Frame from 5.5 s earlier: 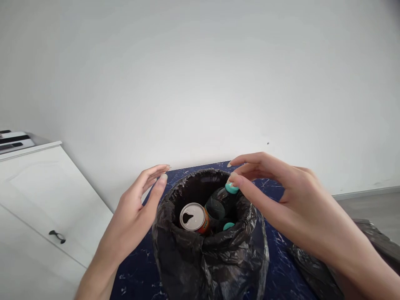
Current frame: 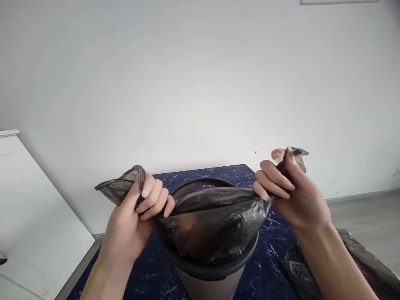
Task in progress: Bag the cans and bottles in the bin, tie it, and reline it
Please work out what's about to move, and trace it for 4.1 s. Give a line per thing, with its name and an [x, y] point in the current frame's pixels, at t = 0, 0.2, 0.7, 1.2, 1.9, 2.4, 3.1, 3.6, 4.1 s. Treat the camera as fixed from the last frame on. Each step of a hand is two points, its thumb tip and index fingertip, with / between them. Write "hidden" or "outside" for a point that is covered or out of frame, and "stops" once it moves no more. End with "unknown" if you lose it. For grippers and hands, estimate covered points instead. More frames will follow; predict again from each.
black trash bag with cans and bottles: [214, 223] [213, 224] [212, 231] [211, 231] [205, 225] [208, 230] [209, 233] [210, 238] [207, 233]
left hand: [150, 172]/[146, 200] [164, 184]/[178, 213] [197, 227]/[205, 246] [206, 225]/[194, 248] [150, 175]/[154, 202] [141, 174]/[139, 197] [201, 214]/[202, 246] [180, 199]/[200, 213] [175, 207]/[180, 241]
right hand: [285, 151]/[274, 165] [270, 160]/[248, 173] [233, 210]/[225, 222] [250, 197]/[238, 236] [240, 210]/[218, 193] [269, 157]/[263, 186] [229, 201]/[235, 233] [227, 198]/[224, 228] [247, 193]/[236, 199]

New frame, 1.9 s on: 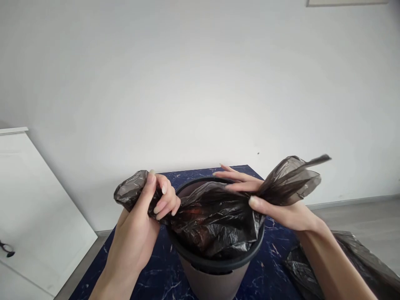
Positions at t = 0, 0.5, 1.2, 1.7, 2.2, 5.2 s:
black trash bag with cans and bottles: [214, 220] [217, 224] [218, 228] [220, 232] [217, 227] [227, 227]
left hand: [161, 171]/[165, 197] [151, 171]/[150, 192] [210, 210]/[210, 241] [190, 195]/[208, 209] [187, 202]/[190, 234] [218, 212]/[205, 200]
right hand: [247, 207]/[225, 190] [277, 156]/[270, 183] [238, 197]/[243, 228] [236, 195]/[233, 223] [256, 189]/[245, 195] unknown

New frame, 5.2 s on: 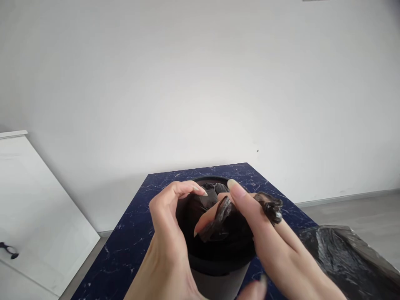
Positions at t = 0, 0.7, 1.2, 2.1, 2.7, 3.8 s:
black trash bag with cans and bottles: [220, 223] [213, 230] [220, 228] [213, 234] [211, 226] [215, 226]
left hand: [212, 209]/[199, 197] [211, 220]/[217, 225] [200, 212]/[206, 202] [212, 202]/[215, 213] [195, 189]/[192, 200] [207, 200]/[205, 204]

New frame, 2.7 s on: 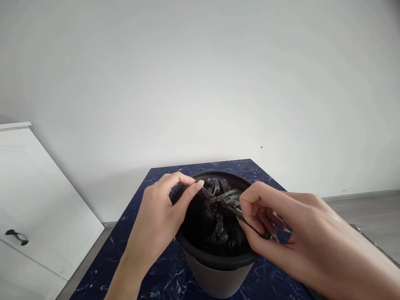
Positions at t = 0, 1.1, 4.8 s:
brown bin with black rim: [220, 254] [220, 254] [217, 243]
left hand: [202, 181]/[198, 193] [214, 192]/[212, 197] [214, 264]/[211, 196]
right hand: [254, 221]/[257, 229] [235, 209]/[253, 225] unknown

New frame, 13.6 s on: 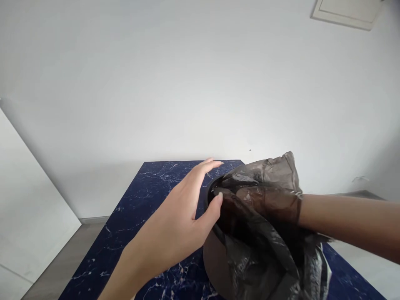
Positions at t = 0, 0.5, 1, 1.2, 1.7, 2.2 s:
empty black bin liner: hidden [286, 222] [272, 244] [256, 235] [276, 232] [266, 235]
left hand: [222, 200]/[223, 165] [269, 256]/[322, 298] [207, 208]/[212, 238] [192, 199]/[191, 213] [239, 251]/[249, 229] [239, 219]/[220, 165]

